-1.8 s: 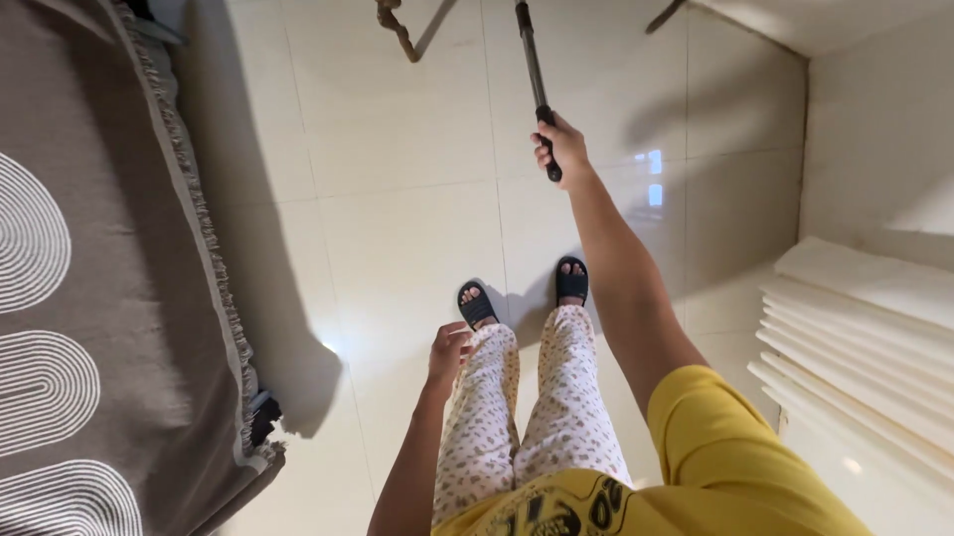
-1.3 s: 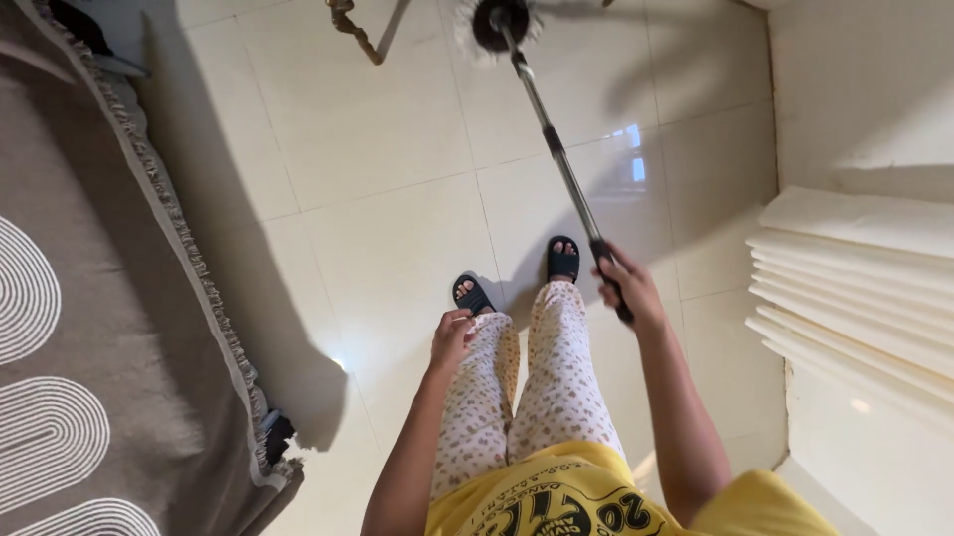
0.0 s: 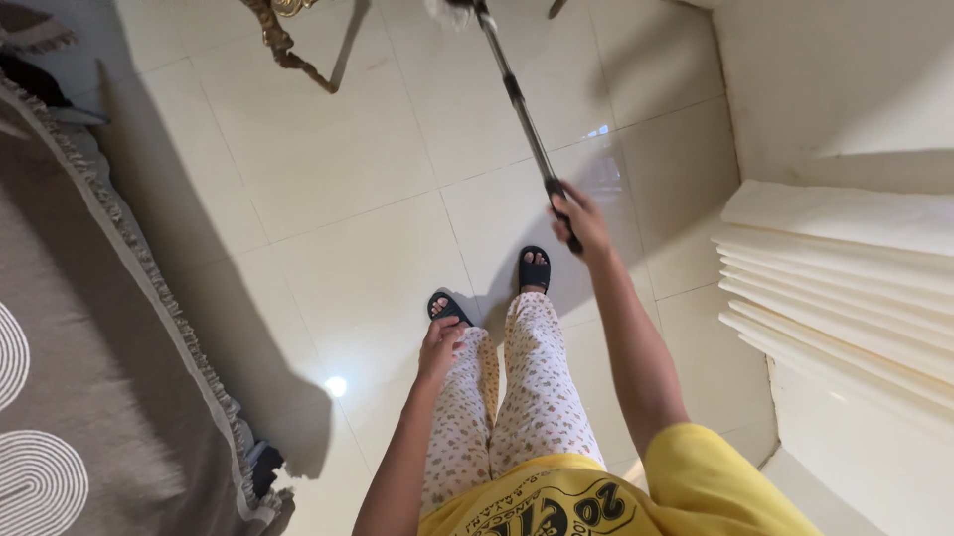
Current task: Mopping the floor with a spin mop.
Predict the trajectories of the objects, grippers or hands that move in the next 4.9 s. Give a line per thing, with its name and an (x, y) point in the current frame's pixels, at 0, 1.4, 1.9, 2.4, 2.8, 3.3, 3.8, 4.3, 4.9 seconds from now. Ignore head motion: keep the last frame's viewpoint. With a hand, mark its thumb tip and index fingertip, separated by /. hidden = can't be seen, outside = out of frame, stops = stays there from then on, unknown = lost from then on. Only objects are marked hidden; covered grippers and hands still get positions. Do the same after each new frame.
spin mop with metal handle: (511, 85) outside (590, 171) (446, 263) (377, 243) (609, 226) (775, 228) (687, 119) (680, 104)
left hand: (458, 329)/(456, 319) (509, 311)/(506, 302) (505, 333)/(501, 323) (469, 411)/(468, 396) (462, 432)/(457, 418) (597, 363)/(588, 350) (673, 352)/(660, 338) (610, 405)/(599, 391) (635, 417)/(619, 404)
right hand: (556, 199)/(558, 180) (596, 100)/(597, 87) (665, 299)/(664, 257) (543, 352)/(530, 303) (458, 293)/(455, 265) (721, 283)/(704, 258) (878, 332)/(870, 295) (755, 202)/(746, 171) (752, 190)/(751, 156)

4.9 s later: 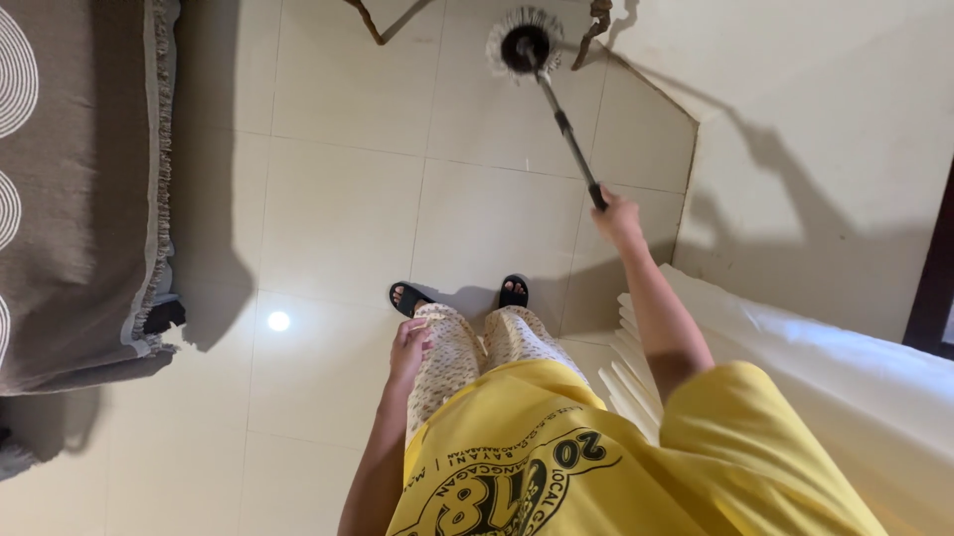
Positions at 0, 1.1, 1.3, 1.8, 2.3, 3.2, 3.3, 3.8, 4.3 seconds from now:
spin mop with metal handle: (562, 121) (532, 69) (509, 12) outside (471, 113) (412, 10) outside outside (404, 98)
left hand: (427, 330)/(424, 321) (419, 267)/(418, 260) (388, 232)/(389, 225) (317, 122)/(321, 117) (350, 210)/(355, 203) (272, 173)/(279, 168) (254, 161)/(263, 156) (228, 147)/(237, 142) (303, 182)/(310, 177)
right hand: (593, 209)/(603, 186) (563, 145)/(565, 124) (534, 91)/(545, 71) (486, 78)/(501, 55) (493, 209)/(505, 181) (435, 92)/(448, 69) (426, 62)/(439, 38) (424, 81)/(431, 50) (451, 206)/(449, 168)

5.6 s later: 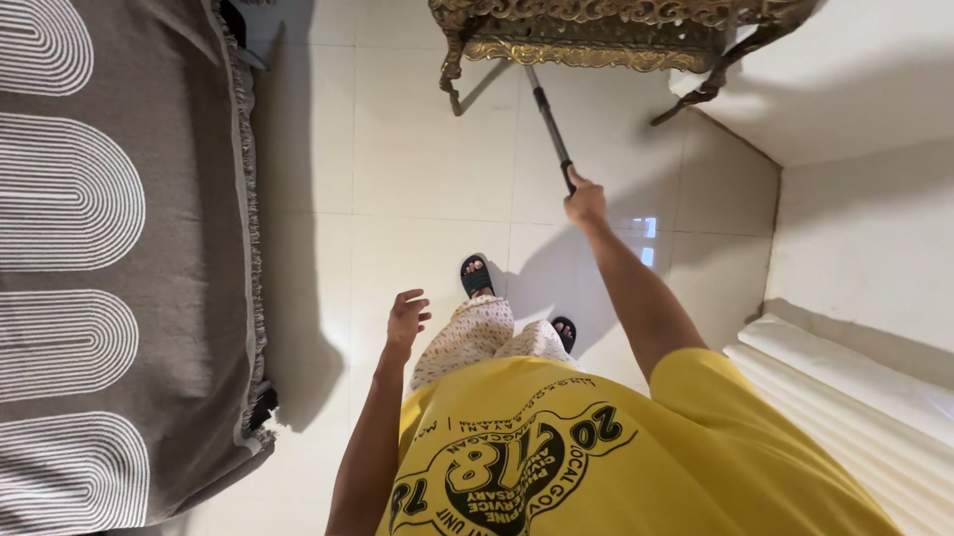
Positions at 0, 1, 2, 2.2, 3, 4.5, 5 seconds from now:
spin mop with metal handle: (541, 98) (551, 186) (567, 184) (592, 217) (581, 246) (568, 252) (569, 258)
left hand: (422, 302)/(422, 293) (471, 305)/(469, 295) (451, 319)/(451, 308) (467, 324)/(466, 314) (468, 336)/(465, 325) (475, 352)/(472, 339) (475, 349)/(472, 336)
right hand: (573, 196)/(572, 163) (609, 272)/(597, 234) (620, 289)/(621, 264) (684, 314)/(673, 277) (673, 328)/(653, 292) (635, 326)/(618, 293) (639, 328)/(622, 296)

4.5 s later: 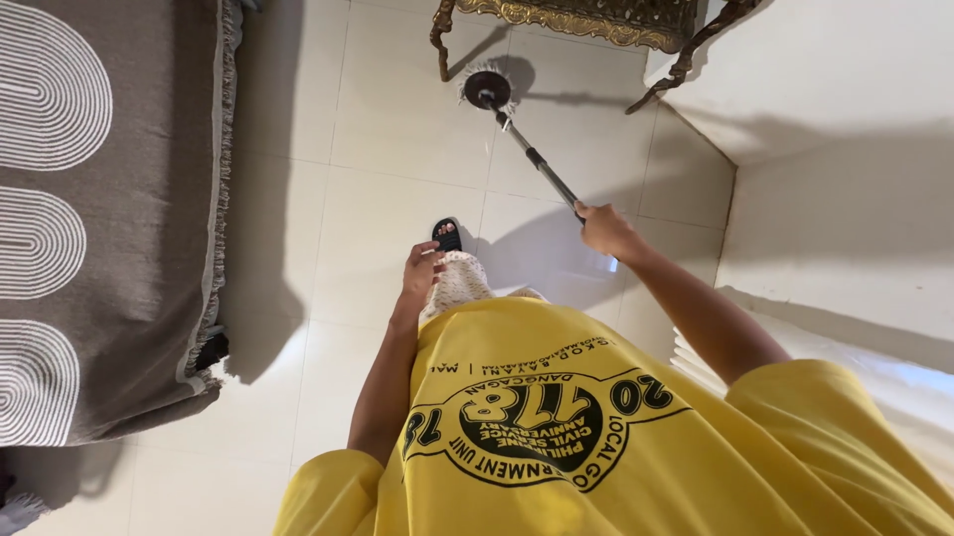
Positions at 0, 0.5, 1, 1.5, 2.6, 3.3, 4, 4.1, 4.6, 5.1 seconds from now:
spin mop with metal handle: (535, 158) (535, 160) (537, 162) (533, 134) (548, 101) (543, 98) (529, 36) (531, 42) (553, 93) (544, 47)
left hand: (438, 257)/(437, 247) (438, 253)/(436, 242) (438, 254)/(435, 244) (442, 253)/(439, 245) (415, 239)/(415, 231) (402, 249)/(402, 241) (373, 252)/(374, 245) (369, 255)/(369, 248) (413, 227)/(413, 220) (384, 253)/(385, 246)
right hand: (590, 231)/(578, 204) (593, 229)/(580, 204) (600, 233)/(583, 206) (575, 208)/(575, 179) (595, 169)/(591, 140) (591, 172)/(584, 145) (563, 108)/(559, 88) (567, 121)/(563, 95) (594, 170)/(593, 143) (580, 126)/(573, 99)

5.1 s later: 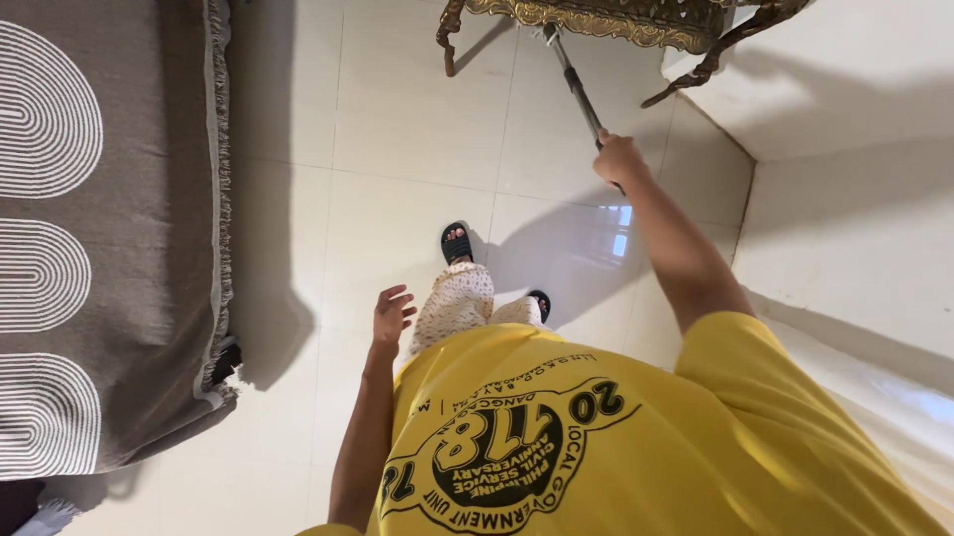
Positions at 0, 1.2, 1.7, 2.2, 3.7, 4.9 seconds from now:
spin mop with metal handle: (572, 79) (588, 153) (578, 85) (575, 142) (320, 101) (465, 180)
left hand: (404, 299)/(404, 289) (431, 287)/(430, 278) (408, 296)/(408, 286) (428, 281)/(426, 271) (378, 289)/(378, 282) (429, 296)/(425, 288)
right hand: (611, 166)/(602, 133) (638, 235)/(634, 203) (617, 158)/(614, 134) (587, 229)/(589, 214) (417, 143)/(400, 114) (580, 213)/(556, 182)

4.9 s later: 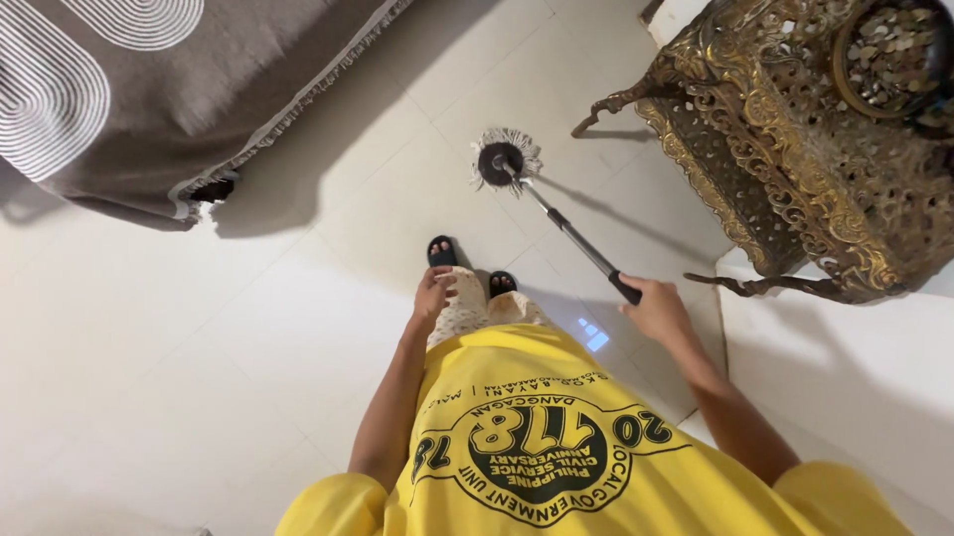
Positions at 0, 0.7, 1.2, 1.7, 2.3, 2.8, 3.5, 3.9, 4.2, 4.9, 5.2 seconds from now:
spin mop with metal handle: (558, 219) (406, 23) (445, 115) (492, 219) (400, 110) (393, 98) (487, 246) (430, 188) (356, 125) (439, 179) (522, 245)
left hand: (450, 277)/(450, 269) (278, 254)/(282, 246) (318, 259)/(322, 252) (391, 278)/(393, 271) (327, 291)/(330, 282) (319, 306)/(320, 297) (388, 310)/(388, 302) (362, 313)/(363, 304) (328, 311)/(330, 302) (354, 309)/(356, 299) (382, 309)/(385, 300)
right hand: (620, 310)/(620, 275) (442, 104)/(445, 76) (510, 205)/(503, 177) (571, 302)/(570, 273) (463, 170)/(460, 146) (456, 166)/(446, 142) (566, 313)/(563, 285) (499, 248)/(496, 222) (417, 179)/(412, 156) (526, 242)/(516, 215) (604, 325)/(602, 293)

